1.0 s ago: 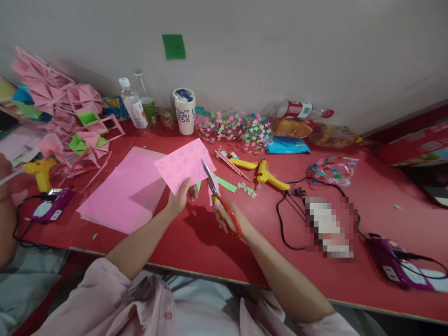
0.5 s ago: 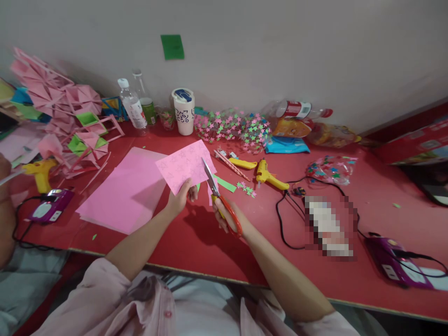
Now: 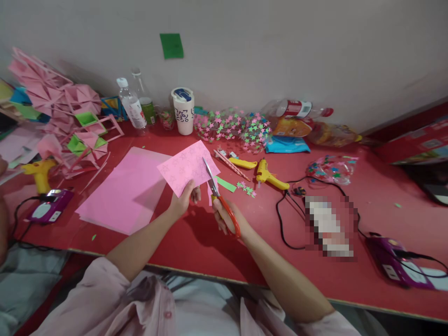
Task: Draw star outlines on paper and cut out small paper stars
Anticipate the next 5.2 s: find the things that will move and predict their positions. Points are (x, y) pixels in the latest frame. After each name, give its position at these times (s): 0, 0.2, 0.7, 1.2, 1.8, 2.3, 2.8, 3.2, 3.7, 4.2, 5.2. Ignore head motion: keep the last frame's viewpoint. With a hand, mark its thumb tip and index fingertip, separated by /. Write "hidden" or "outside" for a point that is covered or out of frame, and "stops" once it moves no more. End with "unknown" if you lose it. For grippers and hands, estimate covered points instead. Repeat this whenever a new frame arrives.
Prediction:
red and yellow handled scissors: (218, 198) (219, 197) (220, 196) (222, 194) (223, 193) (224, 193) (224, 193) (224, 192) (225, 190) (240, 186) (218, 201)
pink paper with star outlines: (188, 167) (189, 168) (189, 168) (189, 169) (190, 169) (192, 170) (193, 171) (195, 173) (195, 174) (210, 183) (175, 158)
left hand: (194, 178)/(198, 197) (194, 179)/(199, 198) (195, 179)/(197, 198) (194, 179)/(195, 198) (193, 180)/(191, 199) (195, 181)/(192, 200) (195, 183)/(192, 201) (197, 184)/(192, 203) (199, 185)/(197, 202) (205, 192)/(203, 200) (181, 168)/(176, 174)
right hand: (214, 197)/(215, 210) (215, 196)/(215, 209) (216, 195)/(218, 207) (217, 194)/(220, 207) (218, 194)/(221, 205) (219, 193)/(222, 204) (219, 193)/(221, 207) (220, 192)/(220, 205) (218, 193)/(222, 205) (223, 193)/(233, 210) (208, 210)/(222, 212)

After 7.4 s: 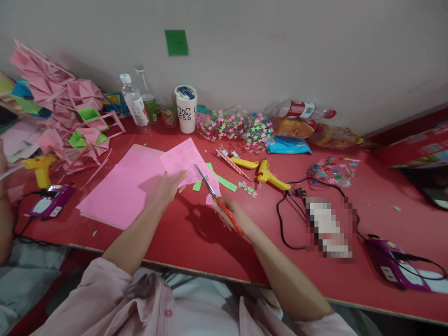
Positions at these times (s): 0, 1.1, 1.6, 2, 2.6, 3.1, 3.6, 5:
pink paper with star outlines: (183, 162) hidden (194, 170) (194, 170) (197, 174) (199, 178) (180, 156) (183, 157)

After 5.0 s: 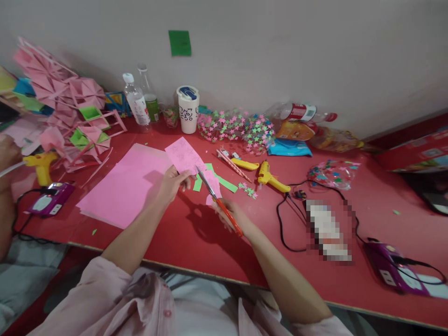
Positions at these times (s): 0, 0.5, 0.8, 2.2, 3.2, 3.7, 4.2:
pink paper with star outlines: (184, 157) (187, 158) (186, 159) (198, 167) (203, 172) (205, 175) (207, 179)
left hand: (192, 170)/(190, 173) (194, 173)/(189, 176) (194, 173)/(190, 175) (203, 181)/(199, 184) (207, 186)/(203, 188) (208, 189)/(206, 191) (211, 192)/(209, 194)

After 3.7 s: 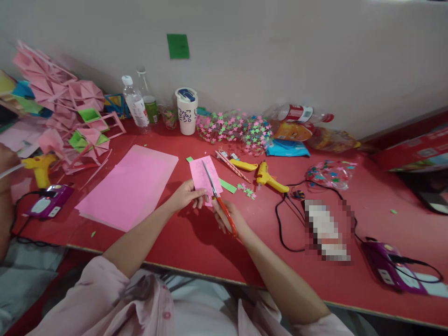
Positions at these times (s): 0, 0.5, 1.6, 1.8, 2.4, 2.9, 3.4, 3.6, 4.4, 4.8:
red and yellow handled scissors: (217, 197) (219, 196) (245, 183) (245, 182) (212, 191) (233, 182) (223, 183) (223, 186) (245, 183) (258, 181)
pink paper with star outlines: (204, 176) (205, 180) (203, 194) (196, 222) stops
green paper strip: (227, 186) (227, 186) (227, 186) (227, 186) (227, 186) (227, 186) (227, 186) (227, 186) (220, 193) (225, 195)
left hand: (207, 190)/(205, 192) (209, 193)/(207, 194) (192, 187)/(191, 188) (198, 184)/(207, 170) (197, 196)/(204, 188) (197, 203)/(206, 192) (197, 207)/(205, 197) (197, 209)/(204, 201) (201, 193)/(202, 189) (199, 217)/(201, 212)
right hand: (209, 198)/(214, 210) (212, 195)/(214, 207) (233, 182)/(238, 191) (233, 182)/(236, 190) (210, 198)/(214, 200) (226, 186)/(233, 192) (225, 198)/(230, 192) (222, 204)/(227, 196) unknown

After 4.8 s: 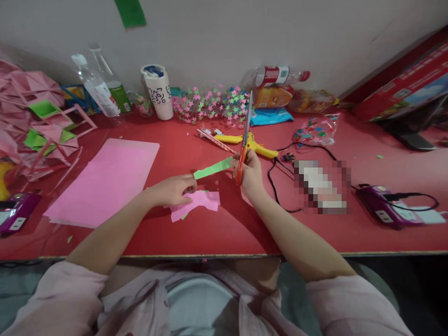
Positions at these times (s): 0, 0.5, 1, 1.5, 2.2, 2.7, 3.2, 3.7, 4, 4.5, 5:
red and yellow handled scissors: (244, 146) (223, 157) (222, 158) (230, 153) (232, 155) (227, 158) (213, 168) (205, 181) stops
green paper strip: (214, 169) (202, 178) (200, 177) (203, 172) (204, 169) (189, 176) (171, 166) (149, 157) (157, 161) stops
left hand: (190, 197)/(192, 193) (201, 177)/(200, 175) (200, 178)/(199, 176) (201, 178)/(200, 177) (192, 175)/(201, 164) (208, 181)/(206, 192) (186, 162)/(193, 170) (167, 151)/(174, 158) (175, 157)/(181, 166) stops
right hand: (231, 160)/(238, 157) (211, 170)/(219, 168) (209, 173)/(217, 168) (216, 170)/(223, 166) (214, 168)/(225, 166) (206, 172)/(217, 170) (203, 180)/(214, 179) (198, 193)/(215, 194) (199, 192)/(211, 196) (197, 192)/(210, 197) (197, 196)/(209, 200)

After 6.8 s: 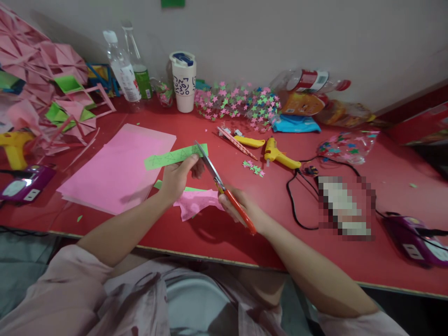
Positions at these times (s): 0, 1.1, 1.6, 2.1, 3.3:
red and yellow handled scissors: (222, 188) (230, 180) (238, 179) hidden (221, 186)
green paper strip: (176, 156) (185, 146) (200, 156) (198, 161) (199, 167)
right hand: (215, 195)/(226, 203) (221, 189)/(231, 197) (230, 187)/(237, 194) unknown

